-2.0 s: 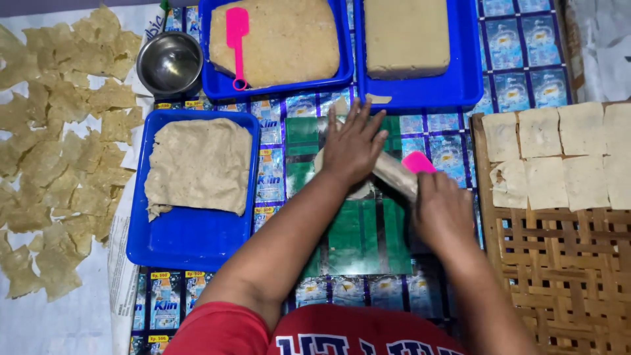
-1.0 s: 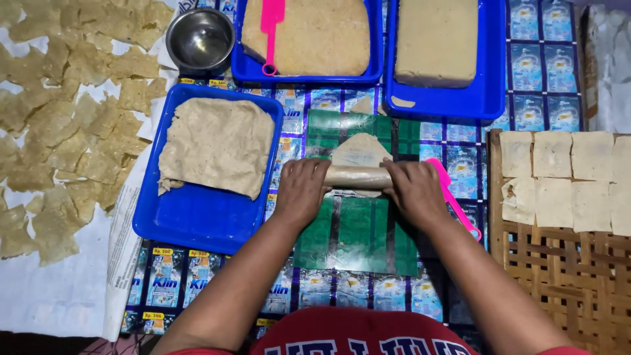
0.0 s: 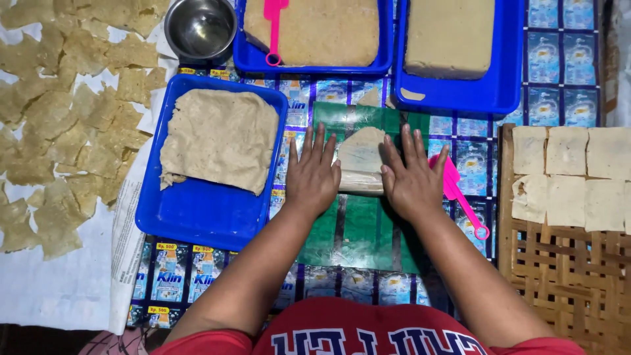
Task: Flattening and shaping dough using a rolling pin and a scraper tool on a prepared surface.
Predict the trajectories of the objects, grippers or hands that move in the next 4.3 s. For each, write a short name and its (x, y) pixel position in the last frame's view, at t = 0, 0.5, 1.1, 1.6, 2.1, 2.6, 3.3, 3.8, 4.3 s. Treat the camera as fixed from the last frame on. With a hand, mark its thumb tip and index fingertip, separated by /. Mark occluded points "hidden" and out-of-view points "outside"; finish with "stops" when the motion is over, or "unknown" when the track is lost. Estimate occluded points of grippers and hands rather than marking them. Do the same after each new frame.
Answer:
wooden rolling pin: (361, 182) (363, 188) (372, 138) (359, 171) (361, 158) (362, 148) (367, 141) (369, 138) (364, 157)
left hand: (339, 161)/(333, 136) (345, 183)/(344, 158) (354, 99)/(345, 69) (337, 176)/(333, 150) (350, 143)/(337, 123) (343, 120)/(342, 95) (344, 111)/(341, 88) (358, 105)/(343, 88) (341, 167)/(340, 138)
right hand: (384, 168)/(386, 139) (387, 202)/(381, 176) (394, 111)/(404, 80) (379, 189)/(401, 157) (384, 126)/(384, 121) (370, 136)/(370, 121) (385, 110)/(386, 106) (355, 172)/(361, 167) (402, 179)/(396, 146)

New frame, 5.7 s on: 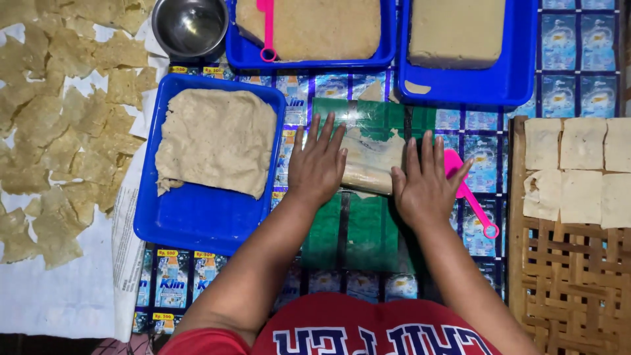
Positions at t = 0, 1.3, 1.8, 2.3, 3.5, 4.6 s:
wooden rolling pin: (367, 178) (396, 200) (416, 183) (365, 167) (362, 165) (371, 167)
left hand: (345, 149)/(343, 125) (399, 157)/(406, 125) (463, 147)/(462, 114) (349, 170)/(346, 142) (332, 138)/(328, 107) (352, 160)/(342, 133)
right hand: (395, 167)/(413, 141) (393, 231)/(416, 204) (416, 232)/(441, 208) (382, 184)/(397, 149) (388, 140)/(389, 105) (396, 159)/(408, 129)

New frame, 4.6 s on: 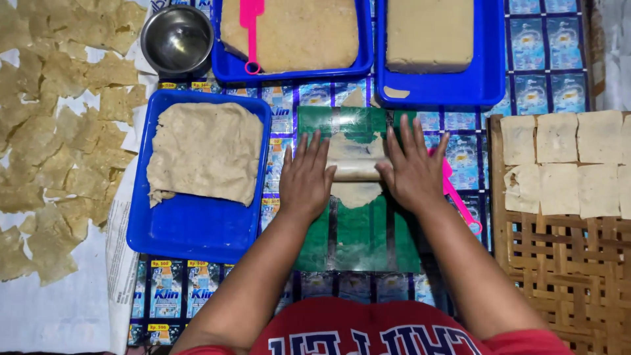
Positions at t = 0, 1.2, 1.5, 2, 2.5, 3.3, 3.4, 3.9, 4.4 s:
wooden rolling pin: (356, 171) (312, 157) (290, 156) stops
pink plastic spatula: (453, 191) (438, 167) (409, 198) (394, 196) (395, 156) (430, 177) (426, 174) (373, 176) (376, 256)
left hand: (337, 165)/(326, 139) (305, 209)/(300, 190) (297, 209)/(301, 196) stops
right hand: (379, 162)/(390, 133) (434, 181)/(444, 168) (408, 198)/(417, 197) (394, 199)/(402, 196) (392, 152)/(404, 150) (408, 180)/(412, 177) (405, 179)/(407, 175) (354, 182)/(358, 178) (369, 234)/(378, 232)

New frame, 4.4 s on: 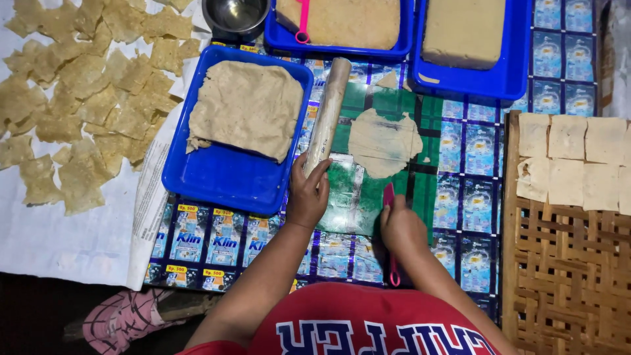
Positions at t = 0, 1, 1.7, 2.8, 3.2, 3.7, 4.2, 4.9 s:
pink plastic spatula: (391, 229) (373, 153) (467, 159) (407, 125) (469, 181) (464, 126) (433, 144) (428, 180)
right hand: (385, 209)/(393, 210) (371, 131)/(379, 133) (451, 157)/(453, 154) (391, 127)/(388, 124) (451, 172)/(443, 160) (448, 118)/(453, 119) (427, 145)/(440, 153) (406, 177)/(417, 185)

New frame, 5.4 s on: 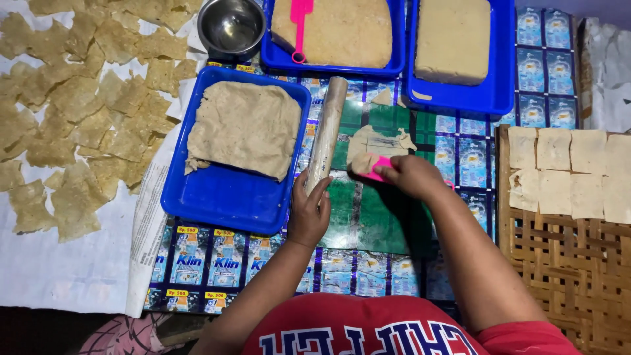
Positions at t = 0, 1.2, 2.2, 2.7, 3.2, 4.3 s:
pink plastic spatula: (396, 174) (445, 167) (417, 187) (413, 185) (400, 175) (442, 172)
flattened dough sheet: (382, 148) (382, 148) (392, 161) (394, 158) (387, 159) (437, 186)
small lump of dough trimmings: (363, 164) (422, 121) stops
left hand: (326, 193)/(333, 179) (340, 184)/(331, 154) (370, 166)/(374, 157) (393, 152)/(395, 153) (387, 136)/(385, 150) (426, 169)/(432, 163)
right hand: (381, 172)/(391, 178) (453, 181)/(453, 171) (418, 189)/(417, 196) (413, 186)/(408, 193) (401, 195)/(410, 180) (470, 187)/(448, 181)

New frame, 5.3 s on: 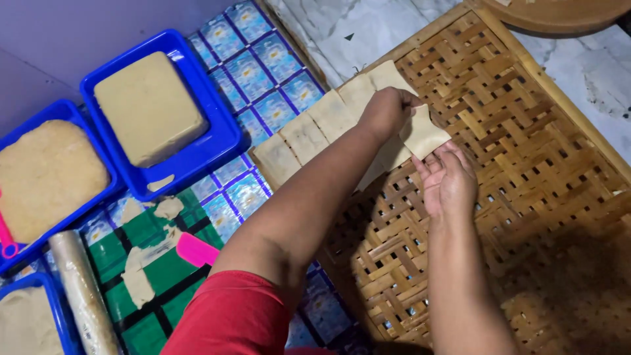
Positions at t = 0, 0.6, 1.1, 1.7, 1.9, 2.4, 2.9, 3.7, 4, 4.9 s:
wooden rolling pin: (85, 298) (85, 298) (85, 298) (85, 298) (85, 298) (82, 305) (64, 323) outside stops
pink plastic spatula: (205, 255) (205, 255) (205, 255) (205, 255) (204, 267) (183, 307) (156, 287) outside outside outside
flattened dough sheet: (423, 132) (433, 131) (428, 130) (409, 134) (409, 134) hidden hidden hidden hidden hidden
ragged dough offcut strip: (139, 268) (139, 268) (139, 268) (139, 268) (139, 268) (139, 268) (132, 280) outside outside hidden
left hand: (415, 112)/(419, 108) (417, 111)/(420, 95) (406, 107)/(410, 96) (295, 263)/(301, 251) (208, 321)/(210, 308) outside outside outside outside outside
right hand: (445, 150)/(448, 145) (452, 151)/(456, 140) (456, 158)/(460, 143) (340, 228)/(333, 219) (241, 285)/(231, 267) (216, 313)/(203, 299) (180, 288)/(168, 279) outside outside outside

